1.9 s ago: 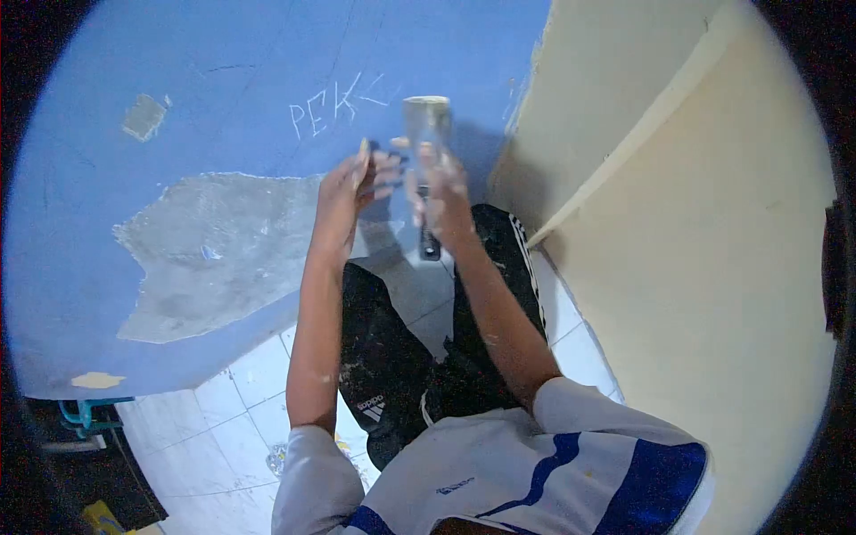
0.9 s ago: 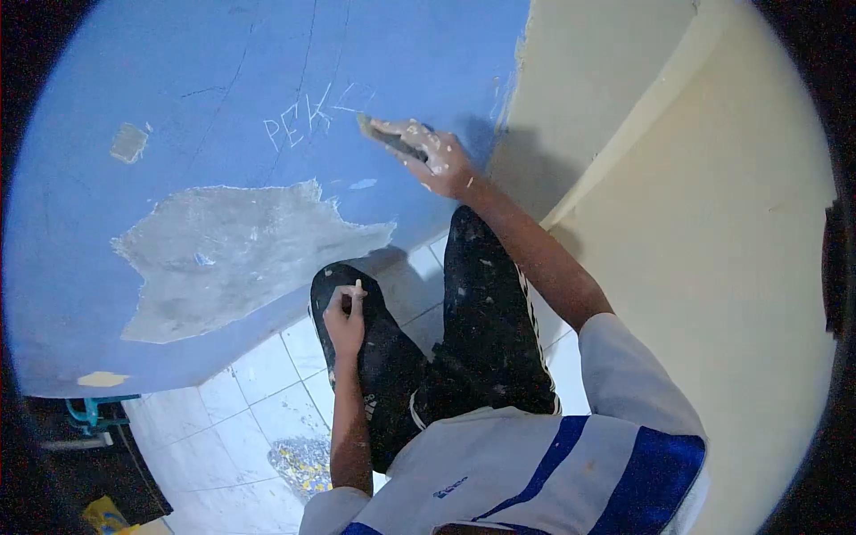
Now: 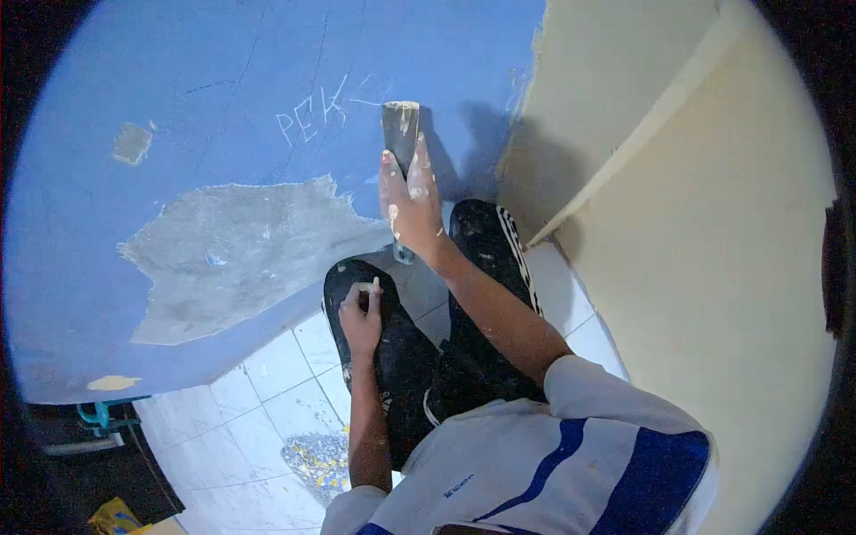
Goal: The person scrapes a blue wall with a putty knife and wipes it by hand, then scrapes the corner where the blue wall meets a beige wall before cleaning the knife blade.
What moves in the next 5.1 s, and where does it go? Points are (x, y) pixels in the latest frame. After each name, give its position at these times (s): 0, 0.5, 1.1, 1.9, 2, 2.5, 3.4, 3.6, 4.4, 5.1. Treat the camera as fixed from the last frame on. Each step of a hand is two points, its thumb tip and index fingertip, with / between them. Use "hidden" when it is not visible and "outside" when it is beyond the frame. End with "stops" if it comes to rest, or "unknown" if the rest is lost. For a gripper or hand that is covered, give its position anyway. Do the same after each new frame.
metal putty knife with black handle: (403, 174) (401, 176) (407, 168) (387, 179) (384, 180) (388, 178) (389, 186) (404, 156) (457, 130) (414, 107)
right hand: (384, 167)/(401, 145) (381, 167)/(397, 137) (395, 150)/(421, 120) (377, 148)/(402, 129) (376, 146)/(406, 126) (372, 146)/(408, 124) (388, 139)/(382, 147) (407, 103)/(400, 119) (424, 127)/(437, 95) (401, 111)/(374, 87)

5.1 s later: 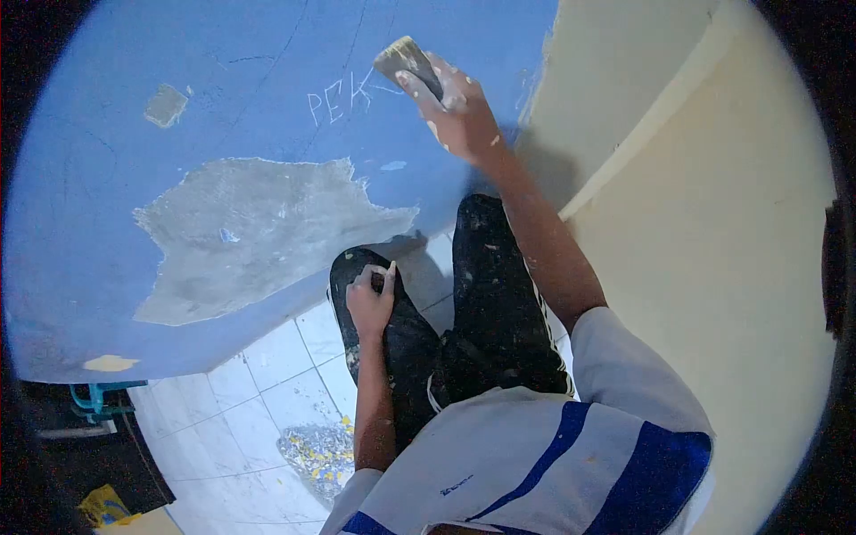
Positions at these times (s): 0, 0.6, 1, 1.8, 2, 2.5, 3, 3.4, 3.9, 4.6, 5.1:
metal putty knife with black handle: (436, 96) (447, 125) (409, 132) (380, 161) (378, 153) (354, 162) (336, 161) (460, 170) (430, 277) (439, 141) (448, 130)
left hand: (392, 270)/(382, 276) (394, 271)/(384, 274) (392, 273)/(383, 279) (389, 274)/(383, 276) (390, 273)/(383, 278) (392, 272)/(382, 278) (392, 271)/(382, 277) (392, 273)/(382, 277) (385, 254)/(391, 257) (405, 119)/(437, 121) (408, 112)/(449, 113)
right hand: (423, 100)/(401, 75) (430, 125)/(411, 104) (389, 97)/(390, 106) (360, 128)/(362, 123) (361, 113)/(361, 121) (333, 140)/(339, 137) (311, 123)/(312, 135) (482, 144)/(465, 151) (421, 287)/(421, 256) (441, 173)/(435, 131) (456, 155)/(451, 123)

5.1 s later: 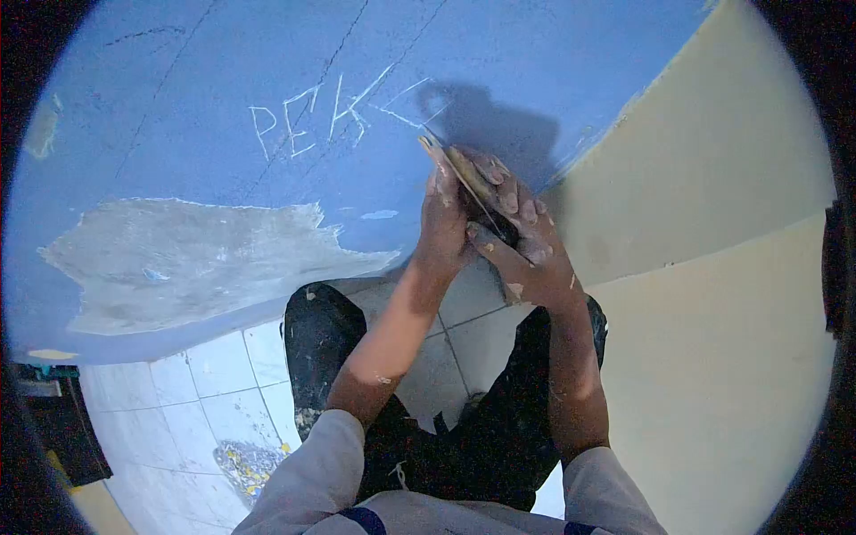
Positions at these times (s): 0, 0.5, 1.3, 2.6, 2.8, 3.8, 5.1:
left hand: (427, 159)/(490, 176) (427, 171)/(490, 177) (430, 160)/(494, 173) (423, 170)/(490, 179) (432, 172)/(491, 178) (436, 155)/(489, 166) (419, 166)/(473, 165)
right hand: (478, 238)/(483, 184) (492, 240)/(491, 181) (500, 239)/(490, 188) (498, 243)/(495, 198) (498, 239)/(498, 197) (477, 229)/(467, 179) (468, 230)/(461, 187)

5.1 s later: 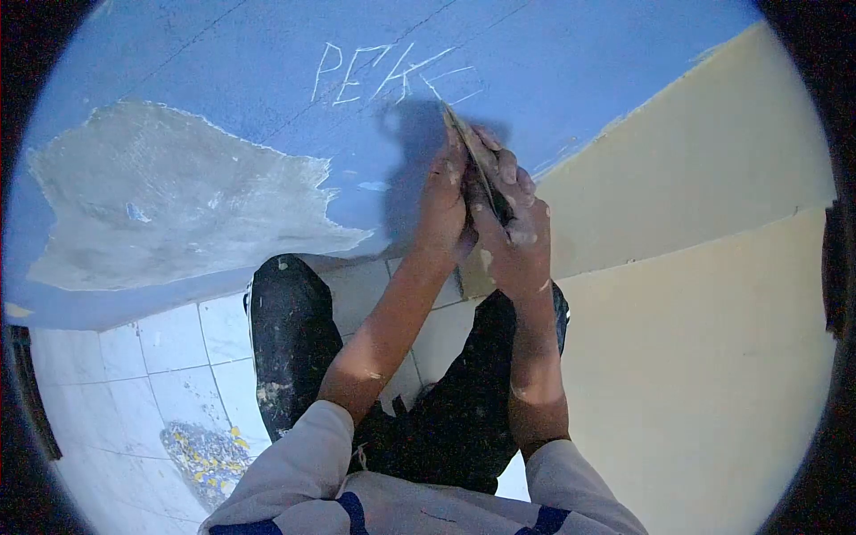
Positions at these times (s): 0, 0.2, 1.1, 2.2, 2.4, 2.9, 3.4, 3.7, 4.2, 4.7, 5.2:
metal putty knife with black handle: (486, 181) (488, 174) (489, 174) (484, 164) (483, 163) (479, 175) (493, 165) (466, 158) (457, 177) (404, 194) (422, 190)
left hand: (445, 138)/(489, 147) (447, 131)/(497, 143) (454, 136)/(497, 145) (451, 128)/(482, 140) (448, 127)/(487, 138) (435, 139)/(486, 137) (366, 209)/(364, 174) (265, 111)/(193, 69) (269, 109)/(197, 70) (279, 125)/(231, 79) (290, 120)/(240, 75)
right hand: (476, 203)/(475, 165) (476, 200)/(473, 164) (485, 199)/(479, 162) (472, 189)/(477, 160) (476, 188)/(483, 160) (483, 187)/(483, 155) (475, 173)/(481, 139) (456, 166)/(467, 128) (439, 168)/(478, 135) (388, 150)/(421, 140) (408, 166)/(458, 147)

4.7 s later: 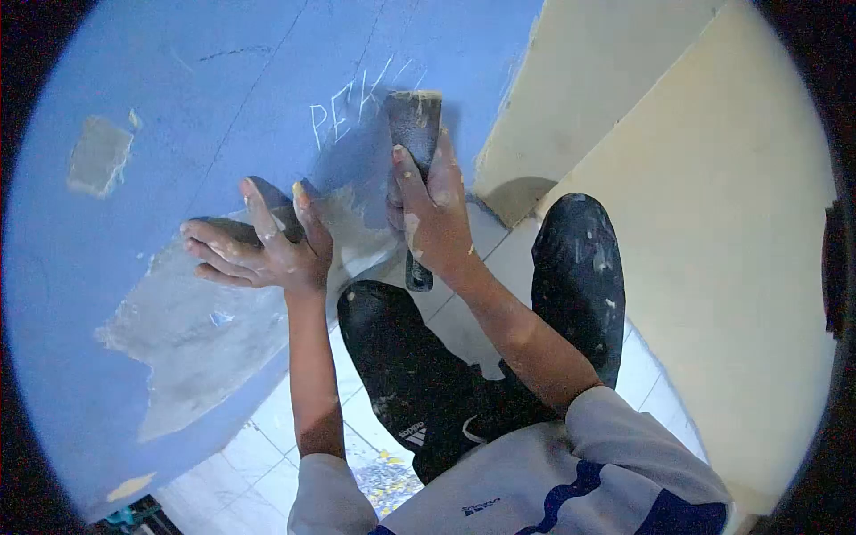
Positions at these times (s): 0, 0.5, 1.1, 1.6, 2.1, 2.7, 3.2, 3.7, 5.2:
metal putty knife with black handle: (417, 181) (428, 171) (428, 171) (417, 167) (424, 163) (429, 159) (445, 150) (438, 154) (525, 153)
left hand: (300, 187)/(245, 178) (306, 180)/(255, 172) (336, 230)/(320, 215) (390, 137)/(408, 148) (403, 126)/(423, 129) (418, 105)/(439, 121) (426, 105)/(443, 118) (417, 113)/(437, 128) (465, 120)/(439, 78)
right hand: (388, 159)/(404, 138) (409, 160)/(433, 127) (403, 154)/(432, 127) (392, 171)/(427, 126) (401, 169)/(433, 128) (406, 162)/(440, 127) (417, 164)/(447, 125) (413, 164)/(440, 119) (508, 144)/(509, 129)

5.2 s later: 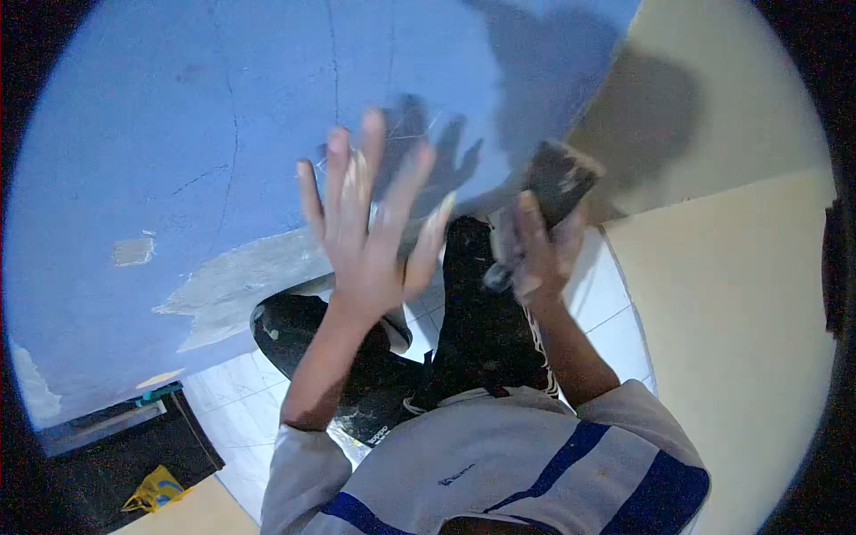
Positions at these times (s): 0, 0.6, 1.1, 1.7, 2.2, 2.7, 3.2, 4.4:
metal putty knife with black handle: (539, 214) (581, 230) (491, 144) (501, 155) (500, 150) (457, 154) (506, 181) (499, 157)
left hand: (439, 193)/(407, 140) (494, 270)/(509, 234) (428, 137)/(508, 108) (449, 153)/(528, 131) (460, 150)/(508, 131) (420, 142)/(470, 133) (474, 155)/(492, 155) (470, 153)/(484, 125)
right hand: (518, 201)/(535, 174) (568, 214)/(577, 187) (486, 166)/(469, 121) (501, 164)/(483, 129) (505, 170)/(478, 130) (468, 173)/(443, 130) (525, 227)/(519, 189) (533, 200)/(519, 161)

